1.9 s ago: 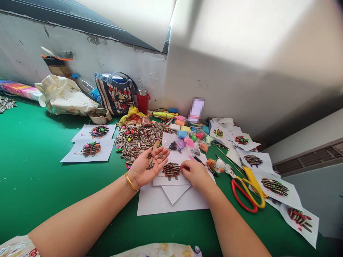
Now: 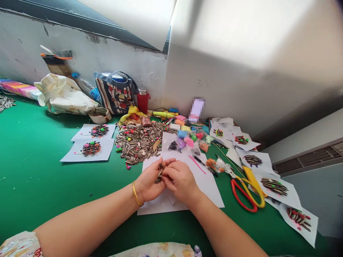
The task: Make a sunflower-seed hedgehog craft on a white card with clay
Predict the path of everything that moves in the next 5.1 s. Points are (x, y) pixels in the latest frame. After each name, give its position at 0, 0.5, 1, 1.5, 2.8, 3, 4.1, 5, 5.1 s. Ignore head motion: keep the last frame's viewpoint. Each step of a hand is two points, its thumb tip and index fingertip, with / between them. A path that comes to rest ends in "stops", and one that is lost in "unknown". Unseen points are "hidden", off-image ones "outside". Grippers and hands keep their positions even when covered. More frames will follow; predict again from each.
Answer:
handful of sunflower seeds: (160, 173) (150, 162) (148, 159) (148, 159) hidden hidden hidden hidden hidden
left hand: (164, 158)/(175, 157) (152, 148)/(161, 146) (149, 147)/(159, 144) (149, 147)/(159, 144) (149, 141)/(147, 146) (154, 146)/(154, 147) (157, 166)/(166, 163) (159, 162)/(166, 162) (159, 162)/(165, 162)
right hand: (164, 176)/(161, 176) (189, 169)/(186, 169) (186, 171)/(182, 173) (184, 171)/(181, 173) (188, 164)/(185, 166) (192, 161)/(188, 161) (195, 170)/(189, 167) (200, 167)/(197, 166) (201, 166)/(197, 166)

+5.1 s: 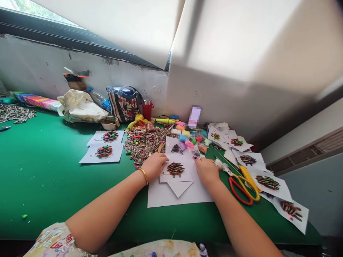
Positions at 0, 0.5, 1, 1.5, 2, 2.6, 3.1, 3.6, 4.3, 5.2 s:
pink clay tool: (194, 159) (196, 163) (194, 163) (194, 165) (186, 183) (185, 185) (184, 185) (182, 185) (184, 186) (201, 169)
left hand: (164, 162)/(169, 162) (164, 165)/(166, 162) (164, 163)/(163, 163) (165, 168)/(167, 166) (169, 175)/(167, 173) (169, 175)/(167, 174) (169, 175)/(167, 174) (169, 175)/(167, 174) (169, 175)/(167, 174) (164, 164)/(169, 159)
right hand: (201, 165)/(198, 165) (198, 166)/(196, 166) (195, 166)/(194, 166) (194, 167)/(192, 165) (188, 185)/(184, 182) (188, 188)/(182, 185) (187, 186)/(183, 186) (186, 188)/(182, 187) (187, 187)/(183, 187) (207, 172)/(201, 167)

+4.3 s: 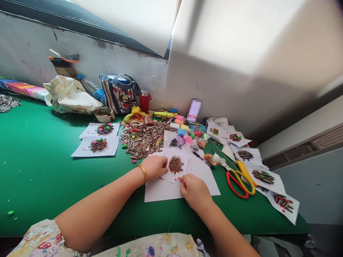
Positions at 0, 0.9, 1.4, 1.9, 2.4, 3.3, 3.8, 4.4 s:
pink clay tool: (182, 181) (199, 164) hidden hidden hidden hidden (207, 167) (207, 167)
clear bag with dark clay scrap: (195, 146) (195, 146) (195, 146) (195, 146) (193, 145) (180, 149) (194, 148) (194, 148)
left hand: (166, 170)/(164, 168) (162, 159)/(167, 154) (159, 151)/(166, 148) (160, 152)/(167, 148) (162, 151)/(167, 150) (172, 155)/(173, 151) (170, 154)/(172, 152) (169, 154)/(172, 152)
right hand: (184, 182)/(180, 181) (205, 167)/(199, 162) (193, 155)/(188, 151) (192, 155)/(188, 154) (196, 150)/(192, 143) (184, 154)/(181, 151) (205, 144)/(208, 142) (190, 140)/(190, 138)

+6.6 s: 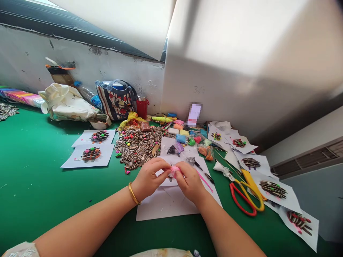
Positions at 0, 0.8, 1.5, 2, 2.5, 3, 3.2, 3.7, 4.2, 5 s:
bag of pink clay: (175, 170) (175, 169) (175, 168) (182, 161) (191, 151) stops
small piece of pink clay: hidden hidden hidden (163, 158) (166, 165) (167, 165) (167, 165) (169, 167) hidden hidden
left hand: (170, 170)/(172, 170) (168, 167)/(169, 168) (167, 164)/(170, 161) (162, 159)/(163, 158) (165, 159)/(167, 160) (168, 164)/(169, 169) (171, 167)/(173, 165) (160, 156)/(173, 158) (145, 150)/(166, 152) (144, 149)/(165, 151)
right hand: (176, 172)/(173, 173) (177, 170)/(173, 171) (178, 170)/(174, 171) (185, 163)/(181, 160) (193, 153)/(193, 147) (170, 175)/(165, 164) (172, 174)/(167, 163) (173, 172)/(167, 167) (155, 191)/(149, 180) (152, 194)/(149, 174)

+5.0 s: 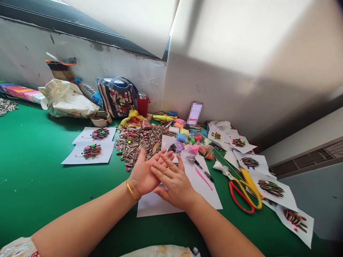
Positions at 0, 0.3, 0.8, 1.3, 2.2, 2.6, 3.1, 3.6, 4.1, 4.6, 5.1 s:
bag of red clay: (198, 138) (198, 138) (198, 138) (198, 138) (198, 138) (198, 138) (198, 138) (198, 138) (195, 137) (181, 157) (175, 168)
left hand: (146, 147)/(167, 149) (147, 148)/(167, 149) (154, 150)/(172, 153) (164, 160)/(165, 159) (166, 167)/(166, 169) (166, 167)/(166, 169) (166, 167)/(166, 169) (164, 164)/(165, 166) (163, 163)/(165, 165) (163, 158)/(165, 155) (169, 164)/(166, 157)
right hand: (153, 191)/(151, 171) (155, 189)/(151, 173) (161, 177)/(154, 176) (179, 164)/(177, 164) (173, 165)/(172, 165) (173, 166)/(173, 167) (173, 166)/(172, 167) (185, 157)/(182, 155) (192, 135)/(196, 139) (179, 161)/(183, 152) (173, 171)/(172, 165)

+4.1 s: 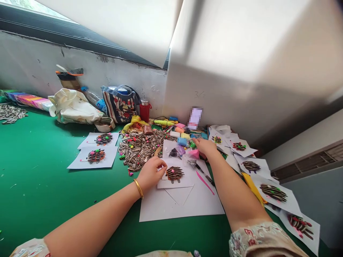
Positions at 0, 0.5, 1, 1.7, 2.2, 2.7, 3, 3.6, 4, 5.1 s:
bag of red clay: (196, 141) (182, 161) (176, 172) (178, 170) (179, 170) (179, 171) stops
left hand: (165, 167)/(166, 169) (165, 162)/(166, 159) (171, 168)/(168, 161) (173, 169)/(172, 163) (171, 166)/(166, 171) (170, 171)/(173, 173) (176, 175)/(175, 174) (172, 171)/(172, 174) (174, 175)/(177, 173) (173, 170)/(170, 172)
right hand: (193, 139)/(196, 142) (181, 165)/(184, 156) (175, 175)/(174, 168) (179, 172)/(176, 168) (181, 173)/(178, 167) (180, 173)/(178, 168) (179, 173)/(176, 172) (178, 174)/(176, 175) (178, 173)/(177, 174) (181, 172)/(179, 174)

